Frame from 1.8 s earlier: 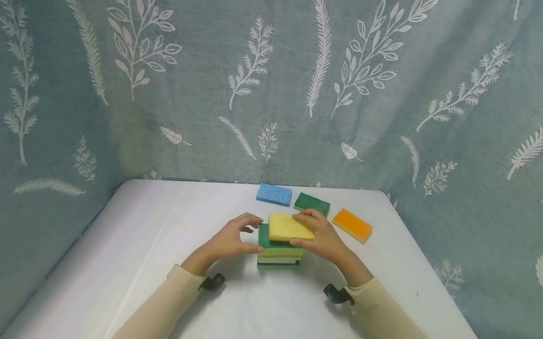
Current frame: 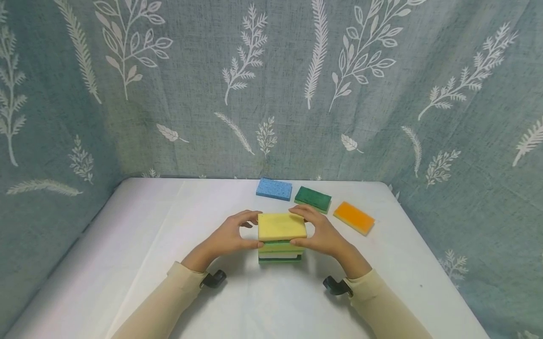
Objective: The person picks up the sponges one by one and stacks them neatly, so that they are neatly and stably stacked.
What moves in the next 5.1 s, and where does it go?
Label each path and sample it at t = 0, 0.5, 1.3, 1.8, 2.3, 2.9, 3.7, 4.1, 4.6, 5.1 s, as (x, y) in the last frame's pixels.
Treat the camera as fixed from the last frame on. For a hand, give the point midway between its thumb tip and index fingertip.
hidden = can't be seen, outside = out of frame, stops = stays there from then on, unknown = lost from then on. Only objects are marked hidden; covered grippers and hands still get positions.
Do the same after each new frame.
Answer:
yellow sponge: (282, 227) (289, 238) stops
orange-topped sponge: (354, 218) (354, 218) (352, 216) (353, 217) (352, 214) (344, 203) (322, 201) (314, 205) (303, 211) (294, 214)
right hand: (282, 226) (287, 225) (336, 212) (346, 217) (347, 214) (338, 205) (315, 204) (308, 207) (296, 213) (288, 217)

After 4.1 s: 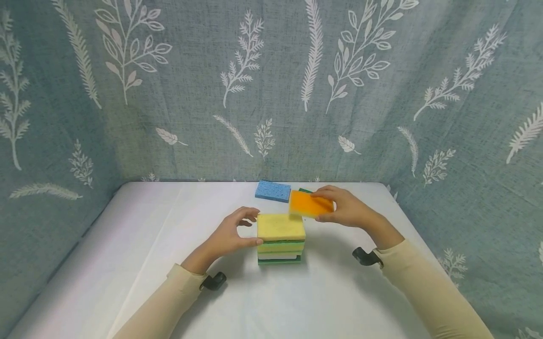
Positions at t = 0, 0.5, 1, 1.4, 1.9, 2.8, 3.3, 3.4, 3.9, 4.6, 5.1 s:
orange-topped sponge: (311, 204) (300, 210) (291, 214) (286, 218) (282, 221) stops
right hand: (305, 207) (293, 213) (286, 216) (279, 219) (277, 222) (276, 225) (276, 226) (276, 226) (280, 221) (306, 202) (310, 202)

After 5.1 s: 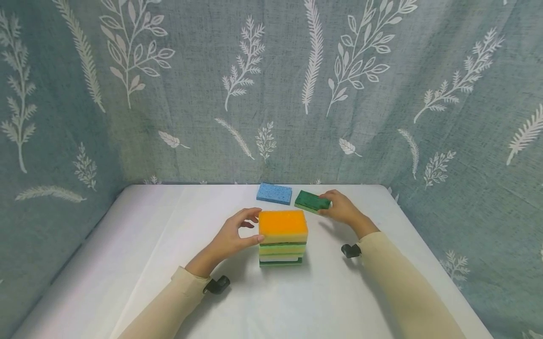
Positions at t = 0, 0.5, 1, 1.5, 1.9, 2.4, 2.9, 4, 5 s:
green-topped sponge: (313, 202) (312, 203) (312, 202) (312, 203) (314, 204) (319, 202) (319, 196) (307, 197) (291, 212)
right hand: (311, 204) (309, 205) (310, 207) (310, 206) (312, 206) (317, 203) (316, 198) (306, 200) (291, 215)

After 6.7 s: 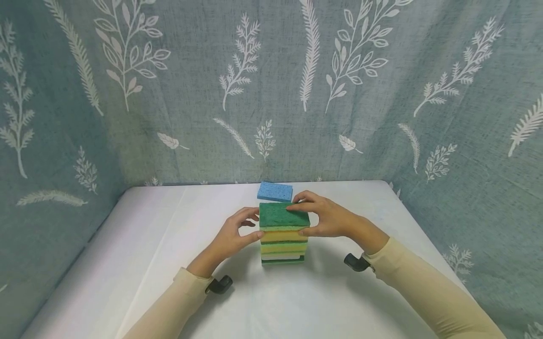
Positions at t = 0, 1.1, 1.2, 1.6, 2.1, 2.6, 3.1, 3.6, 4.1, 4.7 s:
blue sponge: (275, 192) (275, 192) (275, 192) (275, 192) (275, 192) (275, 192) (275, 192) (274, 192) (279, 185) (282, 180)
right hand: (286, 221) (288, 210) (290, 205) (290, 195) (283, 197) (276, 196) (275, 197) (273, 197) (276, 189) (279, 185)

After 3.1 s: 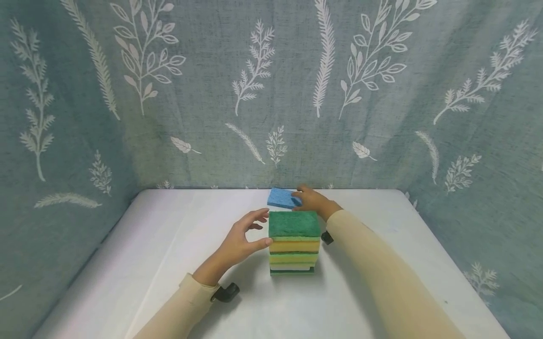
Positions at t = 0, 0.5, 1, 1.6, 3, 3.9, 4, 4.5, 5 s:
blue sponge: (285, 199) (284, 198) (289, 192) (293, 186) (301, 195) (297, 216) (298, 217) stops
right hand: (285, 203) (283, 203) (287, 195) (290, 191) (300, 200) (297, 220) (297, 221) stops

